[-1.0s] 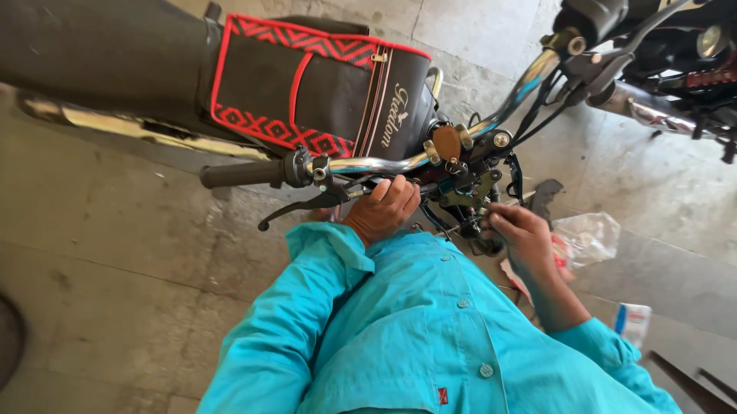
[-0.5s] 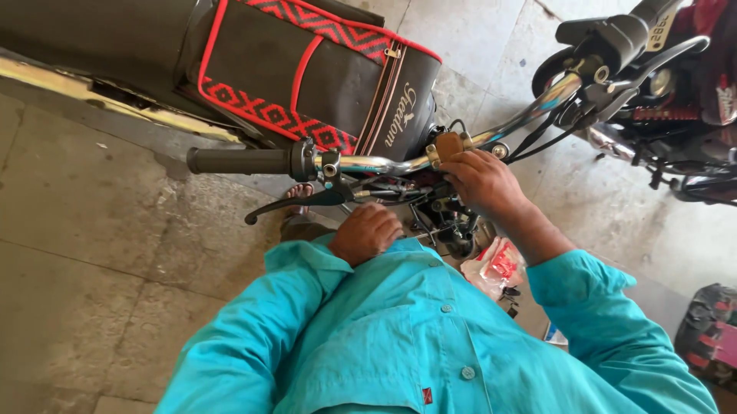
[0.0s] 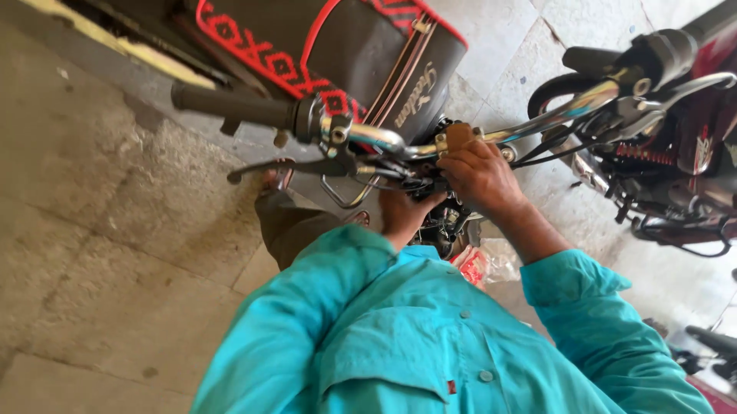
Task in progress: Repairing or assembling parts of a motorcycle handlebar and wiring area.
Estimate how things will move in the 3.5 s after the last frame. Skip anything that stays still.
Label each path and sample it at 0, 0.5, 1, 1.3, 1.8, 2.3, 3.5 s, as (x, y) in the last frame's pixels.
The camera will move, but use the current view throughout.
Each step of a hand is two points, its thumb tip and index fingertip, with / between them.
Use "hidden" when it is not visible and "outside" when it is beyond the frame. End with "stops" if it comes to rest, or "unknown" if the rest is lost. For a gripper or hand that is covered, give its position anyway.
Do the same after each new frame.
black handlebar cables: (412, 182) (402, 183) (398, 182) (398, 180) stops
left hand: (441, 192)/(423, 174) (439, 182)/(412, 166) (437, 183)/(409, 164) (433, 182)/(412, 166) (437, 184)/(424, 168) (440, 185)/(427, 165) (433, 185)/(418, 158)
right hand: (450, 176)/(441, 162) (436, 176)/(428, 164) (426, 174)/(425, 166) (421, 176)/(424, 166) (429, 176)/(436, 167) stops

